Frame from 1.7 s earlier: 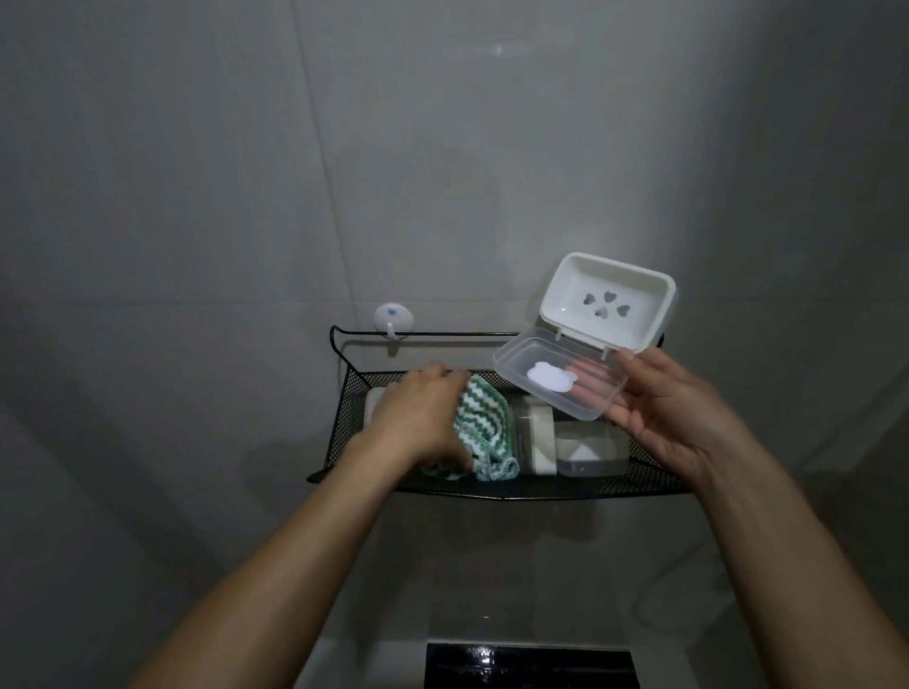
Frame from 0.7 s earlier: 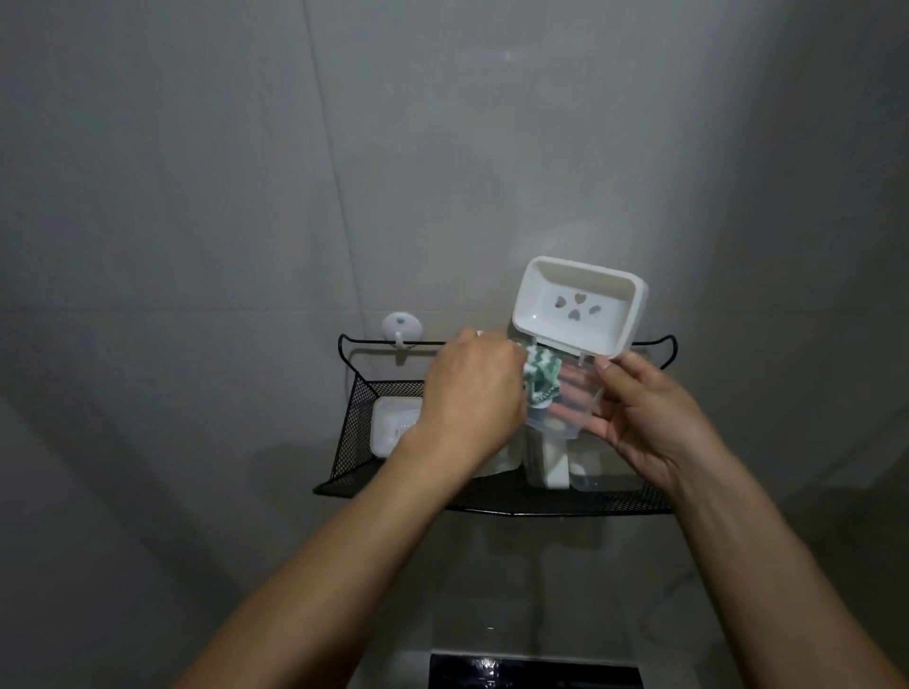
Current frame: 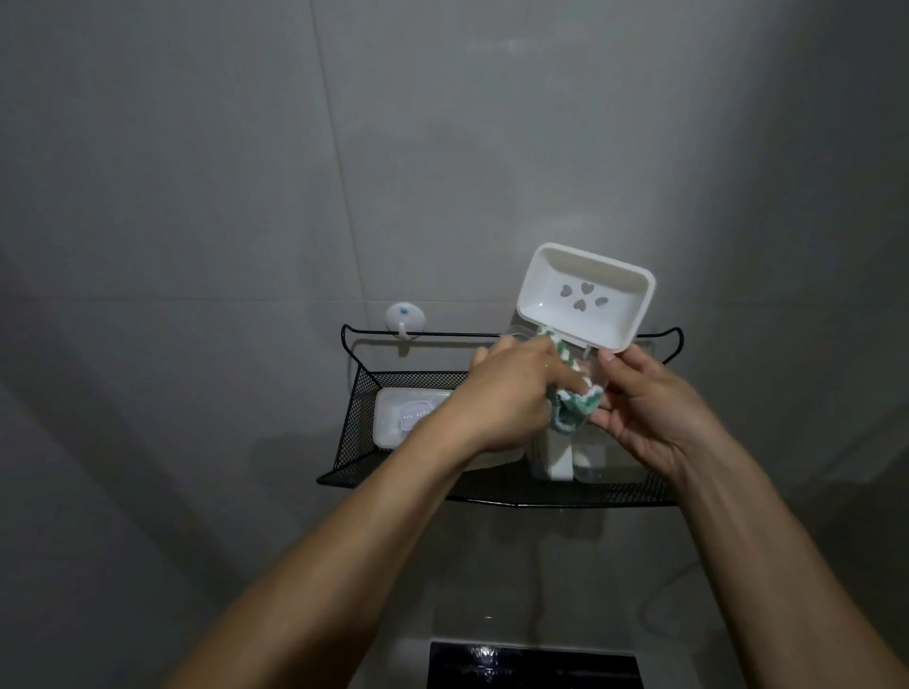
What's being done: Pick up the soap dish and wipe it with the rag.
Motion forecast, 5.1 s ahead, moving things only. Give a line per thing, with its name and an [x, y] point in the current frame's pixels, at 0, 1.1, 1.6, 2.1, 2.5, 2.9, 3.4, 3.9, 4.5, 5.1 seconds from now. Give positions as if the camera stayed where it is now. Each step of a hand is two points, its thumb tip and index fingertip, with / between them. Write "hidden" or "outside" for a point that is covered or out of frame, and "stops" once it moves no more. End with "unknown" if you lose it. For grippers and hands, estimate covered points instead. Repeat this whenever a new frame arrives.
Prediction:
white soap dish with clear lid: [579, 315] [563, 324] [560, 322] [564, 326] [572, 325] [569, 331] [608, 336] [608, 327] [595, 405] [607, 367]
green and white knitted rag: [568, 386] [509, 364] [510, 354] [531, 408] [531, 374] [505, 401] [463, 433] [461, 459] stops
left hand: [542, 386]/[591, 381] [510, 380]/[524, 372] [499, 363]/[501, 357] [513, 384]/[548, 391] [507, 367]/[525, 358] [474, 387]/[483, 404] [440, 409]/[482, 412] [529, 357]/[510, 366] [541, 303]/[549, 307] [546, 368]/[504, 310]
right hand: [592, 355]/[573, 334] [585, 361]/[568, 345] [582, 362]/[566, 349] [586, 367]/[571, 352] [593, 367]/[578, 352] [596, 372]/[579, 360] [628, 371]/[614, 364] [610, 372]/[601, 358] [661, 365]/[638, 369] [669, 369]/[656, 335]

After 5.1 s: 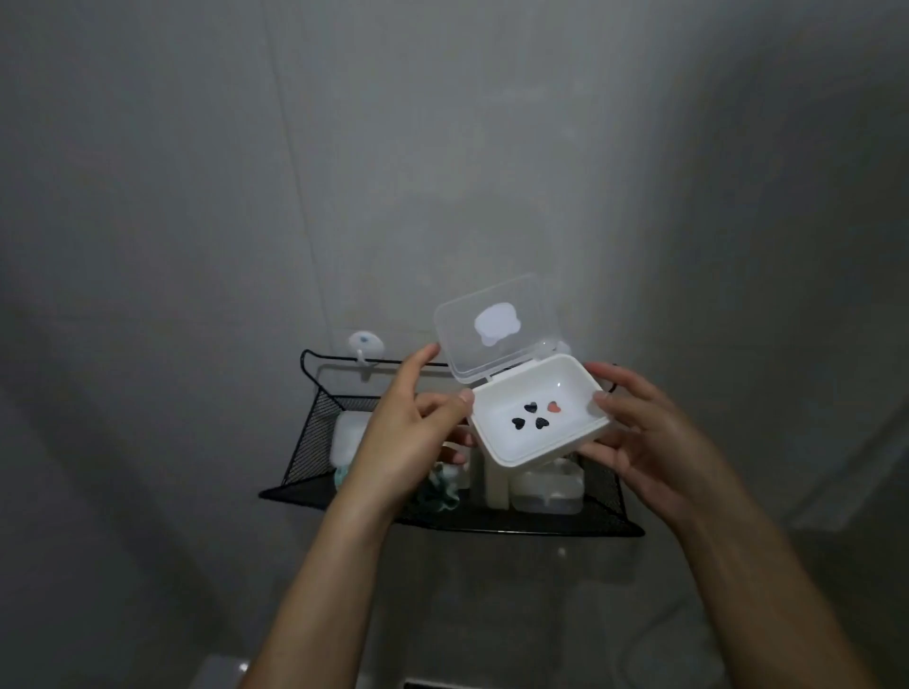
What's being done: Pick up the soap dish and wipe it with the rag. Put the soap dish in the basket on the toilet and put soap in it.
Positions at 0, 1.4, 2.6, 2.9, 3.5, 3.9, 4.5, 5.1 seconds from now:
white soap dish with clear lid: [528, 398] outside hidden hidden hidden hidden hidden hidden
left hand: [467, 396]/[437, 342] outside unknown
right hand: [589, 403]/[578, 370] outside unknown

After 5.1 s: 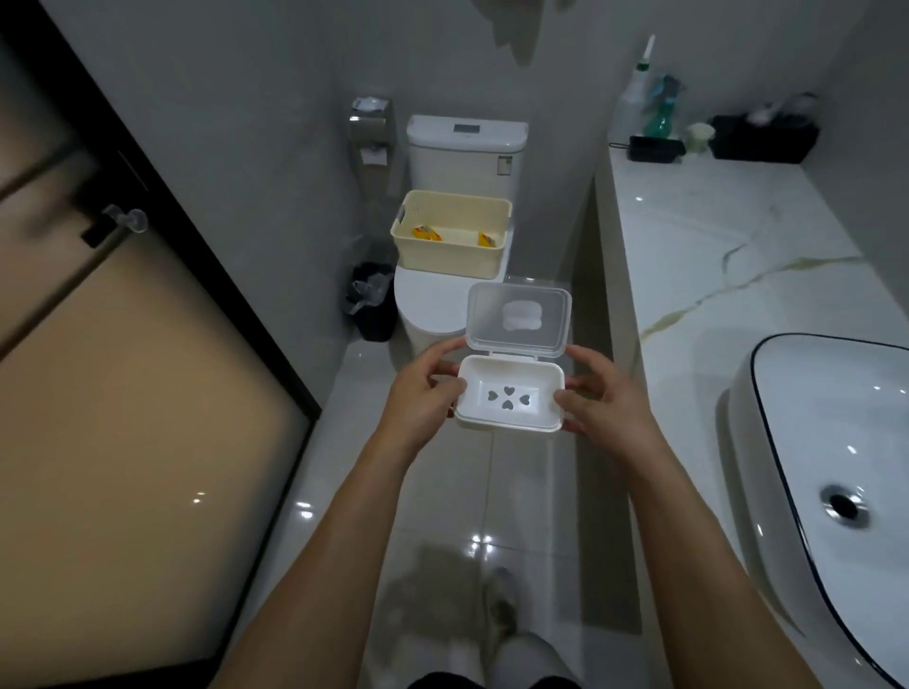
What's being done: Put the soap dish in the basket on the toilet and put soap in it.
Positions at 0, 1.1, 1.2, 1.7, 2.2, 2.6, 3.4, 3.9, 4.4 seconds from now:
white soap dish with clear lid: [511, 381] [457, 243] [452, 245] [449, 281] [454, 296] stops
yellow soap packet: hidden [435, 249] [435, 249] [435, 249] [435, 249] [435, 249] [435, 249] [436, 243] [449, 222]
left hand: [459, 387]/[472, 339] [430, 245]/[435, 231] [425, 246]/[432, 233] [426, 282]/[435, 274] [432, 299]/[439, 291] [433, 301]/[440, 291] [422, 235]/[420, 242] [436, 238]/[433, 241] [448, 211]/[446, 220]
right hand: [555, 392]/[564, 344] [482, 256]/[486, 233] [475, 257]/[479, 235] [462, 286]/[472, 277] [467, 302]/[473, 293] [465, 298]/[473, 291] [450, 235]/[450, 234] [443, 242]/[446, 240] [447, 218]/[454, 213]

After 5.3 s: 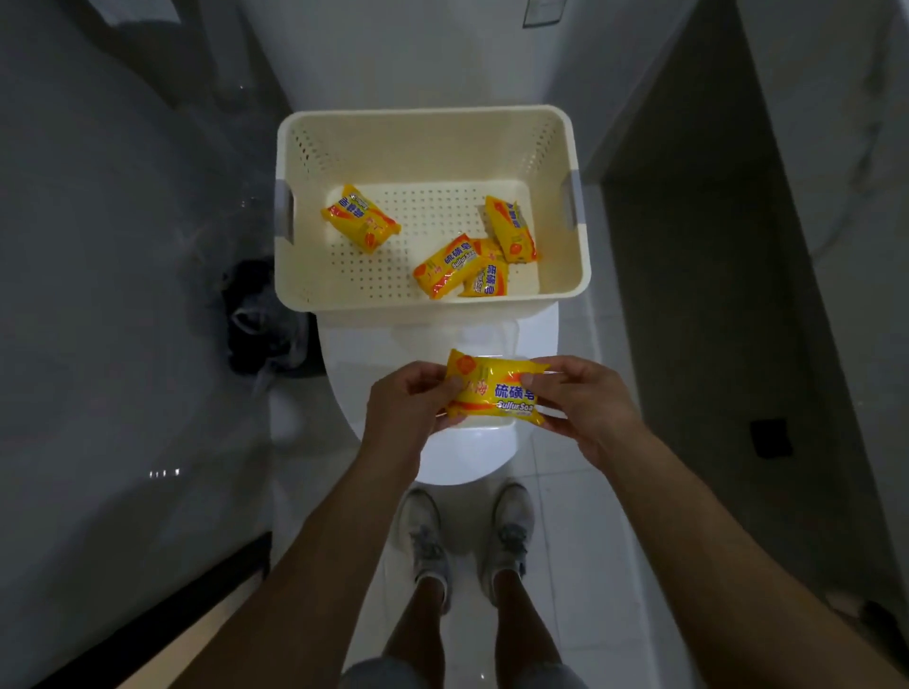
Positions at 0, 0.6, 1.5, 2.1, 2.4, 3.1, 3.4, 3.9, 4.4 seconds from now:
white soap dish with clear lid: [483, 422] [483, 422] [483, 422] [475, 390] [477, 404] [541, 387] [701, 302] outside outside
yellow soap packet: [496, 388] [477, 400] [474, 402] [475, 404] [475, 404] [540, 387] [700, 301] outside outside
left hand: [461, 377]/[457, 378] [444, 386]/[438, 389] [445, 385]/[437, 395] [419, 367]/[433, 349] [433, 393]/[432, 391] [498, 384]/[488, 368] [631, 312]/[604, 269] outside outside
right hand: [518, 383]/[525, 372] [501, 401]/[499, 385] [516, 395]/[508, 388] [537, 372]/[521, 344] [529, 402]/[523, 391] [575, 406]/[593, 392] [763, 341]/[770, 325] outside outside

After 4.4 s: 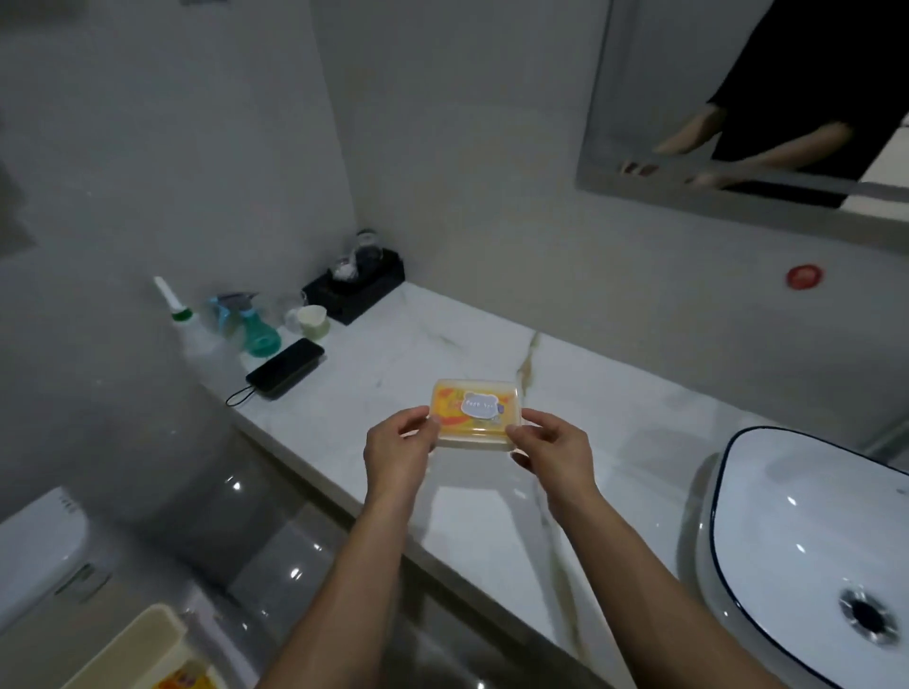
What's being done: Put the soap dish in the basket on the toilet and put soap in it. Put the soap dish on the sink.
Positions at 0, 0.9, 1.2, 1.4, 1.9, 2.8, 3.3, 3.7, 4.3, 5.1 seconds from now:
white soap dish with clear lid: [474, 412] [576, 352] [589, 353] [593, 350] [593, 353] [600, 333] [600, 333] [600, 333] hidden hidden
yellow soap packet: [473, 411] [575, 351] [589, 352] [592, 349] [593, 352] [590, 344] [588, 339] [588, 339] hidden hidden
left hand: [436, 418]/[434, 412] [554, 345]/[553, 345] [567, 349]/[566, 352] [573, 348]/[574, 346] [569, 352]/[575, 347] [628, 310]/[624, 293] [691, 303]/[690, 271] [833, 436]/[857, 390] unknown
right hand: [510, 431]/[519, 415] [592, 374]/[606, 374] [602, 372]/[615, 371] [606, 371]/[615, 370] [607, 372]/[612, 373] [688, 330]/[708, 329] [757, 348]/[794, 346] [887, 510]/outside unknown

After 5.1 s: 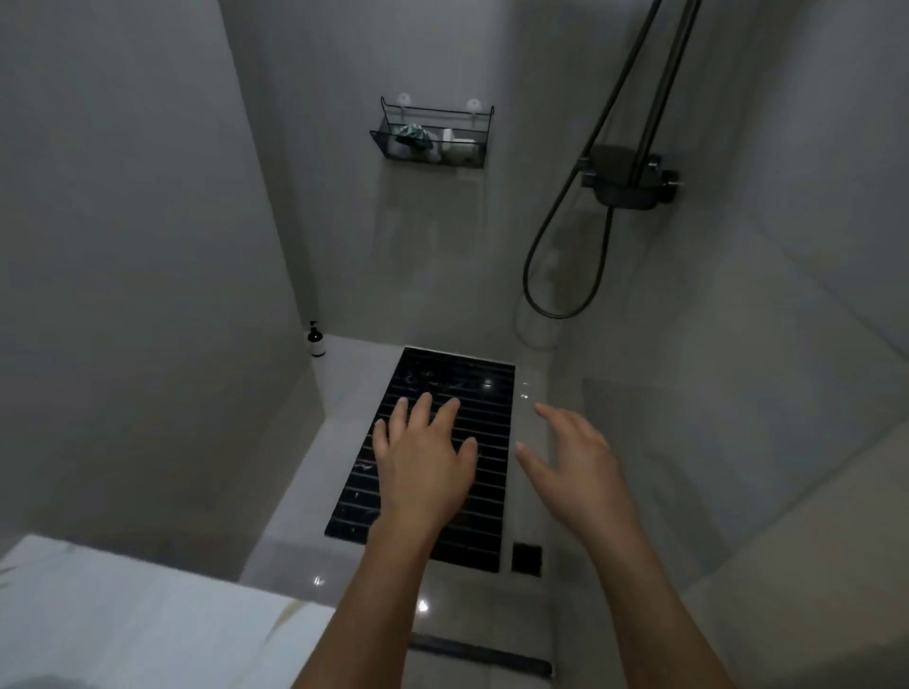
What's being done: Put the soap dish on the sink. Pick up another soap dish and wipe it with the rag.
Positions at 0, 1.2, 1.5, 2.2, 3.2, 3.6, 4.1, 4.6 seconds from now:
green and white knitted rag: [412, 136] [412, 136] [412, 136] [412, 136] [422, 143] [423, 140] [430, 97] [447, 106]
white soap dish with clear lid: [445, 143] [445, 143] [445, 143] [445, 143] [445, 145] [452, 139] [453, 119] [459, 125]
left hand: [471, 432]/[451, 390] [437, 208]/[426, 194] [441, 188]/[432, 175] [426, 128]/[424, 118] [419, 145]/[417, 131] [418, 140]/[418, 129] [429, 93]/[430, 88] [447, 106]/[448, 106]
right hand: [518, 441]/[538, 400] [455, 210]/[463, 200] [461, 188]/[470, 178] [450, 130]/[462, 123] [436, 132]/[450, 130] [453, 131]/[460, 134] [461, 115]/[457, 115] [458, 115]/[459, 122]

